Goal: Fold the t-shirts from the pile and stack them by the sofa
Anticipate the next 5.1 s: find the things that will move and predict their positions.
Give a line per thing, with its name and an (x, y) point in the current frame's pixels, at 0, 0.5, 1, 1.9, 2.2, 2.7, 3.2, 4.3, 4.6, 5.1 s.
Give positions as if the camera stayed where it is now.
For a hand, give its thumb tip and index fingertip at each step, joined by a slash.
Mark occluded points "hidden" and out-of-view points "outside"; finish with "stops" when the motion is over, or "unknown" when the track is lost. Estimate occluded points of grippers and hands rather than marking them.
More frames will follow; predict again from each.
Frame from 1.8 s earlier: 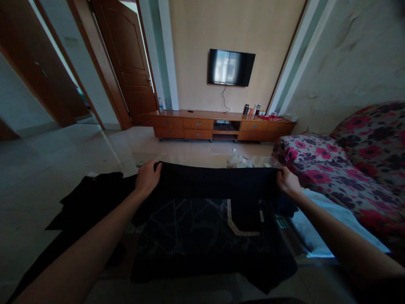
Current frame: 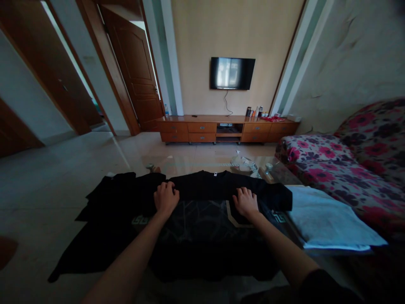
left hand: (175, 190)/(174, 187) (153, 205)/(143, 206) unknown
right hand: (235, 196)/(237, 190) (239, 217)/(243, 210) (237, 216)/(240, 209) (238, 218)/(240, 210) (236, 216)/(238, 209) (200, 212)/(193, 208) (197, 210)/(195, 211) (221, 198)/(218, 189) (270, 193)/(283, 191) (282, 195)/(287, 194)

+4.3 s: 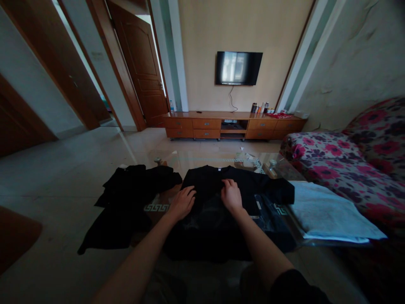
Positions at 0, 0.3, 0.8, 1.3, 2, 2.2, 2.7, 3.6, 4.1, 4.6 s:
right hand: (225, 189)/(223, 181) (273, 186)/(285, 184) (284, 188)/(288, 188) unknown

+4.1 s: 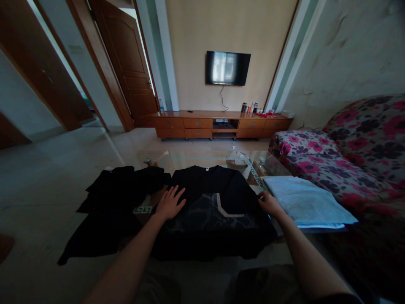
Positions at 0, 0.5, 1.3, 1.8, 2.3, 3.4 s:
black t-shirt with patterned chest band: (208, 212) (208, 212) (209, 211) (209, 204) stops
right hand: (261, 202)/(259, 198) (263, 202)/(258, 197) (235, 185)/(236, 177) (230, 176)/(234, 171) (228, 175)/(238, 170) (238, 175)/(239, 171)

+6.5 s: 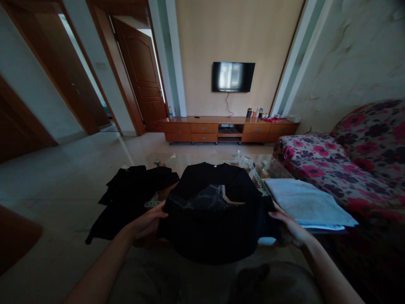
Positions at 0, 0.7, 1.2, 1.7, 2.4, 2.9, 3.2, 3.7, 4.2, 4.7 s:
black t-shirt with patterned chest band: (215, 213) (214, 199) (214, 198) (214, 200) (208, 227) (211, 211) (214, 203) (214, 197) (212, 196) (210, 194)
left hand: (168, 216)/(173, 202) (158, 212)/(166, 197) (163, 211)/(166, 196) (160, 200)/(159, 199) (110, 260)/(115, 255) (164, 192)/(163, 195) (173, 187)/(172, 189) (175, 189)/(172, 192) (173, 190)/(169, 191) (192, 204)/(192, 194)
right hand: (270, 214)/(264, 204) (278, 209)/(271, 202) (277, 211)/(273, 199) (277, 210)/(276, 209) (317, 259)/(311, 242) (269, 198)/(268, 199) (260, 193)/(260, 192) (259, 193)/(260, 194) (259, 193)/(263, 194) (237, 202)/(243, 193)

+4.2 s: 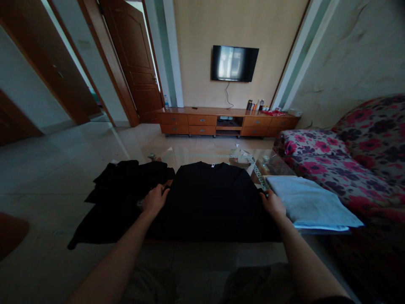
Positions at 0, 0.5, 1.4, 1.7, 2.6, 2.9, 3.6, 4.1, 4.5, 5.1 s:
black t-shirt with patterned chest band: (213, 203) (211, 202) (211, 202) (211, 202) (211, 202) (211, 202) (211, 202) (211, 202) (211, 202) (211, 187)
left hand: (168, 189)/(164, 190) (189, 205)/(189, 193) (213, 214)/(215, 196) (208, 215)/(204, 196) (181, 208)/(176, 196) (182, 207)/(177, 192) (184, 199)/(179, 187) (183, 200)/(177, 187) (182, 188)/(177, 180) (183, 166)/(180, 162)
right hand: (263, 193)/(266, 194) (238, 203)/(244, 192) (207, 204)/(210, 192) (215, 208)/(219, 195) (251, 209)/(255, 194) (250, 208)/(255, 194) (250, 198)/(256, 188) (248, 199)/(256, 189) (249, 187)/(256, 181) (242, 169)/(244, 164)

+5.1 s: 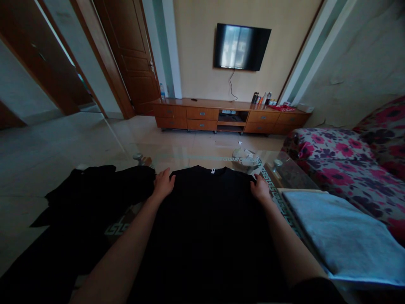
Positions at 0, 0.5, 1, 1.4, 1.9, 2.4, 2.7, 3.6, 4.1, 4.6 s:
black t-shirt with patterned chest band: (212, 230) (213, 223) (216, 261) outside (217, 288) (217, 268) stops
left hand: (174, 176)/(170, 169) (177, 174)/(178, 169) (164, 188)/(167, 184) (128, 273)/(139, 269) (144, 294)/(149, 292) (148, 299)/(149, 301) (184, 274)/(189, 244) (210, 238)/(210, 214) (211, 242)/(210, 216) (188, 233)/(182, 209)
right hand: (253, 182)/(255, 175) (248, 178)/(250, 173) (272, 192)/(269, 188) (307, 274)/(299, 266) (290, 296)/(283, 288) (276, 282)/(281, 284) (262, 261)/(256, 237) (214, 235)/(217, 213) (212, 236)/(219, 213) (240, 238)/(248, 215)

